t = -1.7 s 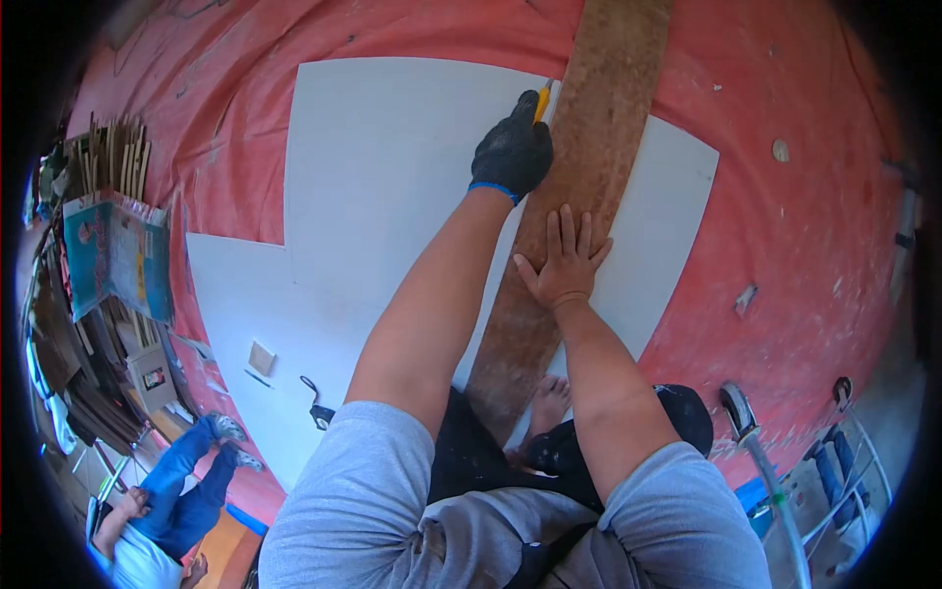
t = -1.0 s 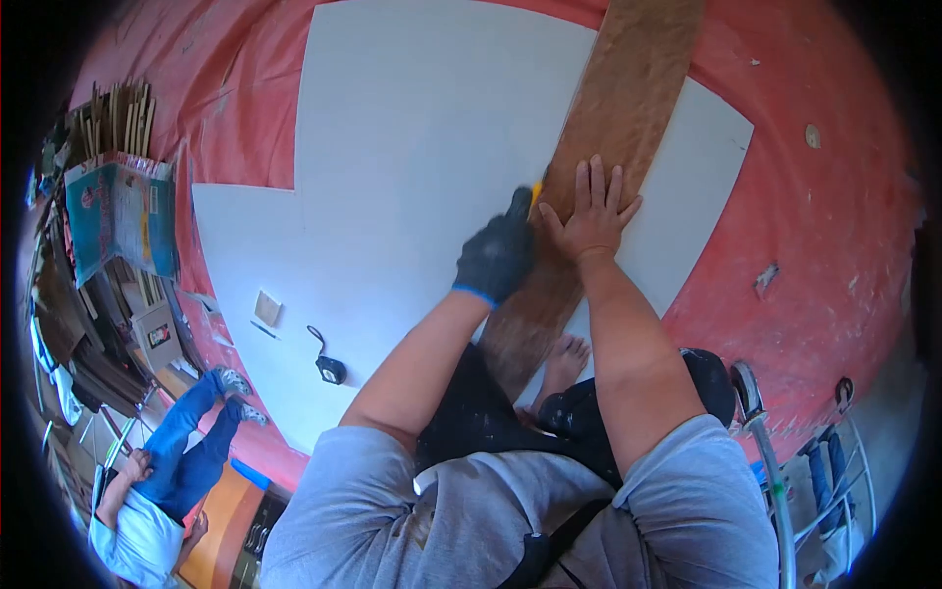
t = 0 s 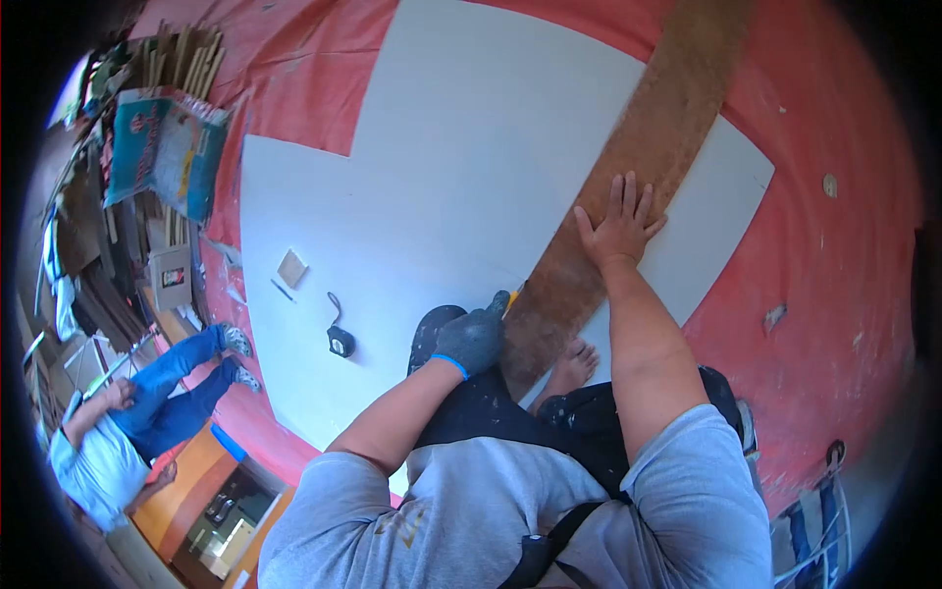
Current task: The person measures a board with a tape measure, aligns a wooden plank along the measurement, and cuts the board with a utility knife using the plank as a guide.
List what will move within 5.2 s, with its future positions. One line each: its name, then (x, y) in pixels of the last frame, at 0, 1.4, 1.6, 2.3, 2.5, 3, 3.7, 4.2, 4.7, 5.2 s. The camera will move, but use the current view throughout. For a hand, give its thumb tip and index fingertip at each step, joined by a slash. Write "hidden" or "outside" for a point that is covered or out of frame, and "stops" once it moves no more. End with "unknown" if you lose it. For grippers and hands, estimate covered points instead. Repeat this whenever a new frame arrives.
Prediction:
long brown wooden plank: (571, 277) (544, 325) (520, 341) (370, 342) (376, 303) (379, 242) (360, 235) (373, 280) (363, 312) (381, 278)
yellow utility knife: (512, 299) (385, 355) (344, 325) (333, 385) (335, 355) (318, 339) (315, 377) (316, 392) (325, 361) (311, 368)
black tape measure: (340, 342) (340, 342) (340, 342) (340, 342) (340, 342) hidden hidden (311, 385) (301, 371) (293, 358)
left hand: (496, 329)/(495, 295) (381, 365)/(373, 357) (339, 343)/(335, 332) (339, 400)/(336, 389) (340, 366)/(340, 361) (324, 342)/(324, 349) (323, 376)/(314, 376) (323, 392)/(318, 394) (328, 365)/(328, 370) (319, 361)/(316, 365)
right hand: (580, 211)/(619, 175) (509, 344)/(525, 307) (487, 359)/(504, 321) (333, 333)/(334, 288) (339, 279)/(346, 235) (342, 232)/(357, 197) (306, 355)/(314, 334) (320, 363)/(331, 353) (327, 330)/(339, 319) (350, 306)/(354, 304)

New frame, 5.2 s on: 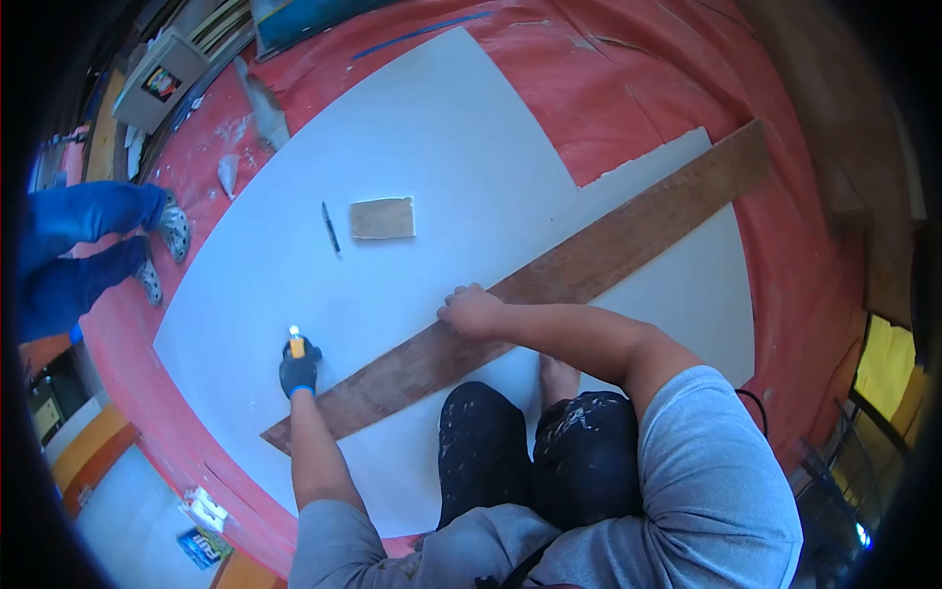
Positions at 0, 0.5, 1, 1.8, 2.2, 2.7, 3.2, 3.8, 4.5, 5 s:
long brown wooden plank: (500, 312) (526, 290) (551, 279) (483, 320) (483, 320) (483, 320) (534, 290) (527, 285) stops
yellow utility knife: (296, 345) (443, 306) (450, 309) (511, 404) (530, 397) (438, 344) (455, 305) (453, 323) (484, 345) (423, 293)
black tape measure: (285, 323) (271, 296) stops
left hand: (314, 343)/(302, 344) (454, 311)/(435, 310) (462, 322)/(443, 318) (521, 423)/(500, 407) (537, 422)/(517, 402) (451, 361)/(433, 350) (458, 311)/(449, 295) (454, 324)/(448, 302) (486, 358)/(476, 318) (439, 307)/(417, 282)
right hand: (456, 323)/(451, 319) (467, 310)/(464, 300) outside unknown

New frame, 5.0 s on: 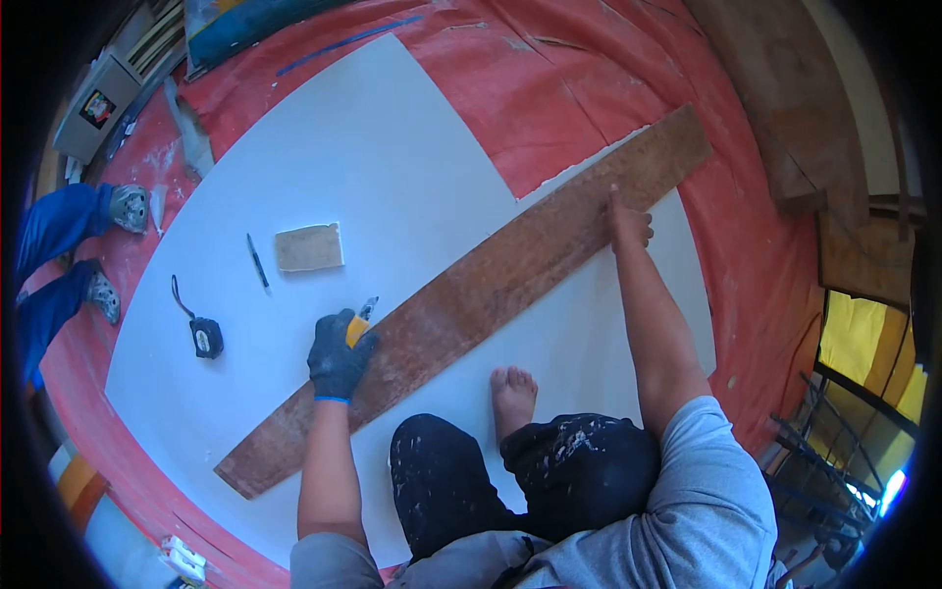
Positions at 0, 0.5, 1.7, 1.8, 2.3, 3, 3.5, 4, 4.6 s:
long brown wooden plank: (462, 305) (456, 309) (449, 318) (450, 318) (450, 319) (463, 307) (464, 307) (461, 310) (456, 312)
yellow utility knife: (358, 325) (360, 314) (403, 382) (405, 383) (426, 386) stops
left hand: (376, 339)/(350, 315) (372, 329)/(354, 317) (406, 395)/(386, 382) (409, 397)/(390, 386) (420, 395)/(408, 388) (422, 394)/(406, 385) (420, 395)/(406, 386) (420, 397)/(404, 379) (419, 395)/(405, 387)
right hand: (610, 186)/(647, 211) (576, 156)/(628, 183) (576, 160)/(607, 181) (577, 160)/(610, 181) (577, 158)/(625, 178) (581, 159)/(627, 184) (578, 161)/(637, 187) (581, 163)/(629, 189) (575, 161)/(617, 185)

